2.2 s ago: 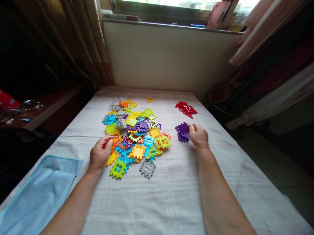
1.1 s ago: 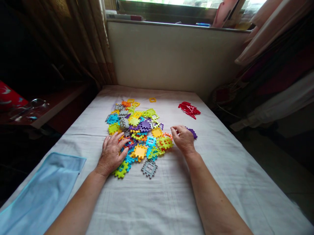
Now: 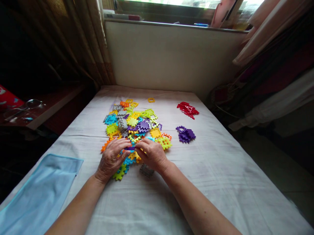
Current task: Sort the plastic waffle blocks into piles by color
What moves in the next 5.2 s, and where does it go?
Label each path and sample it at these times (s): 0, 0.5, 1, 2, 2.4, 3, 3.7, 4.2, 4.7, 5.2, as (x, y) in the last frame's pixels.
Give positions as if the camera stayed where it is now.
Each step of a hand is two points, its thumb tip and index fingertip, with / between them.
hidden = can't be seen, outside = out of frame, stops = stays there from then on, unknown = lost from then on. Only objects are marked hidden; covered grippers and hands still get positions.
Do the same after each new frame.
purple lattice waffle block: (130, 148) (180, 128) (178, 131) (178, 131) (178, 131) hidden hidden hidden hidden hidden
solid purple waffle block: (143, 127) (143, 127) (143, 127) (141, 130) (148, 131) (185, 126) (185, 130) hidden hidden hidden
solid purple waffle block: hidden hidden hidden (138, 140) (138, 140) (138, 140) (139, 139) (157, 125) (188, 131) (189, 131)
left hand: (128, 151)/(130, 146) (127, 149)/(128, 138) (128, 149)/(129, 140) (127, 148)/(130, 144) stops
right hand: (134, 149)/(133, 149) (184, 129)/(182, 131) (180, 128)/(178, 127) (141, 145)/(138, 135) (148, 136)/(146, 128) (183, 126)/(187, 126) (141, 145)/(138, 136) (158, 131)/(158, 125) (191, 129)/(193, 129) (165, 127)/(163, 125)

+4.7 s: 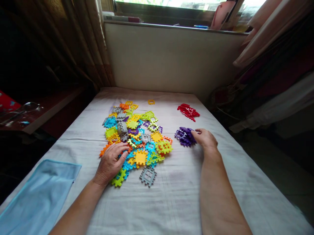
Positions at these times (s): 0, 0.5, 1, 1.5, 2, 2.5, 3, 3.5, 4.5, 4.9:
purple frame waffle block: (160, 129) (160, 129) (153, 131) (151, 137) (164, 126) (177, 129) (180, 130) hidden hidden hidden
purple window waffle block: hidden hidden hidden (133, 132) (133, 132) (133, 132) (133, 132) (131, 130) (185, 118) (184, 126)
gray window waffle block: (148, 176) (148, 176) (148, 179) (148, 203) stops
right hand: (192, 131)/(194, 131) (165, 130)/(163, 128) (147, 139)/(146, 138) (151, 139)/(153, 135) (167, 127)/(165, 125) (183, 130)/(178, 127) (152, 132)/(147, 132) (130, 130)/(128, 127) (191, 119)/(188, 118) (190, 125)/(187, 123)

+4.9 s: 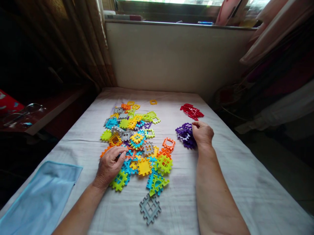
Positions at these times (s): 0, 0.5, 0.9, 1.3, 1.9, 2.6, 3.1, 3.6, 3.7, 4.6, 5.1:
purple waffle block: hidden hidden (128, 143) (128, 143) (128, 141) (175, 125) (177, 131) (182, 132) hidden hidden hidden
purple openwork waffle block: hidden hidden hidden hidden hidden (121, 119) (121, 119) (121, 119) (121, 119) (124, 121) (154, 122)
right hand: (193, 126)/(191, 124) (160, 126)/(158, 124) (134, 147)/(137, 145) (131, 147)/(135, 147) (129, 144)/(131, 142) (177, 126)/(175, 124) (183, 130)/(178, 129) (157, 126)/(153, 125) (141, 123)/(138, 123) (125, 124)/(127, 122) (161, 123)/(160, 123)

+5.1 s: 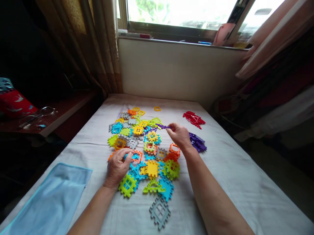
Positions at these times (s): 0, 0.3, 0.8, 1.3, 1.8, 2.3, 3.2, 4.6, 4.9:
pile of purple waffle blocks: (197, 142) (197, 142) (197, 142) (197, 142) (197, 142) (197, 142) (197, 142) (197, 142) (188, 139)
purple openwork waffle block: (162, 127) (199, 131) (195, 136) (194, 139) hidden hidden hidden hidden hidden
purple lattice waffle block: (148, 130) (148, 130) (148, 130) (148, 130) (152, 132) (175, 129) hidden hidden hidden
purple frame waffle block: hidden hidden hidden hidden hidden (147, 130) (147, 130) (157, 130) (185, 136)
right hand: (168, 128)/(167, 128) (204, 135)/(202, 133) (202, 140)/(195, 135) (148, 144)/(147, 139) (155, 135)/(154, 133) (177, 134)/(178, 132) (173, 136)/(173, 138) (159, 134)/(162, 131) (185, 141)/(188, 135)

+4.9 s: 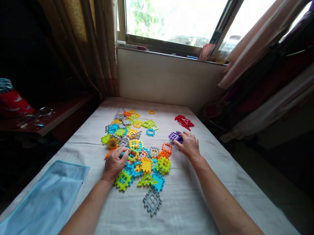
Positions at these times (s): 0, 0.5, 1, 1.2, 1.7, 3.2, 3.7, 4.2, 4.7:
pile of mixed-color waffle blocks: (136, 149) (136, 149) (136, 149) (136, 149) (136, 149) (137, 149) (131, 151) (135, 154) (139, 161)
pile of purple waffle blocks: (177, 138) (178, 138) (166, 123) (163, 119) (163, 119) (166, 122) stops
gray window waffle block: (152, 202) (152, 202) (152, 202) (152, 202) (152, 202) (152, 202) (152, 202) (152, 202) (151, 195)
left hand: (127, 151)/(129, 153) (127, 151)/(128, 152) (128, 151)/(129, 153) (128, 151)/(130, 153) (127, 152)/(129, 153) (120, 149)/(124, 148) (115, 149)/(109, 140) (118, 147)/(114, 139) (130, 163)/(126, 152)
right hand: (175, 141)/(178, 136) (172, 143)/(179, 133) (163, 128)/(167, 121) (160, 123)/(165, 118) (157, 123)/(162, 116) (133, 116)/(136, 115) (119, 124)/(122, 121) (138, 138)/(137, 136) (151, 215)/(145, 176)

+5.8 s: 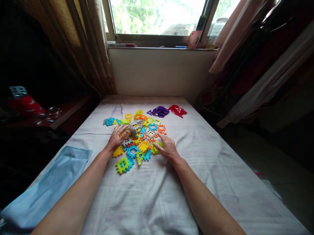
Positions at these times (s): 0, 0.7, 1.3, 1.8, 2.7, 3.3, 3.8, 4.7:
lime green window waffle block: (156, 148) (157, 148) (157, 148) (158, 150) (157, 149) (158, 150) (174, 139) (173, 141)
left hand: (127, 132)/(127, 127) (117, 144)/(119, 141) (127, 157)/(121, 143) (140, 152)/(133, 139) (119, 147)/(119, 143) (112, 146)/(112, 142) (114, 147)/(114, 143) (115, 148)/(115, 143)
right hand: (155, 144)/(156, 135) (166, 141)/(163, 141) (163, 143)/(161, 143) (161, 145)/(160, 144) (159, 156)/(159, 144) (160, 155)/(160, 145) (170, 142)/(177, 139) (157, 157)/(157, 149)

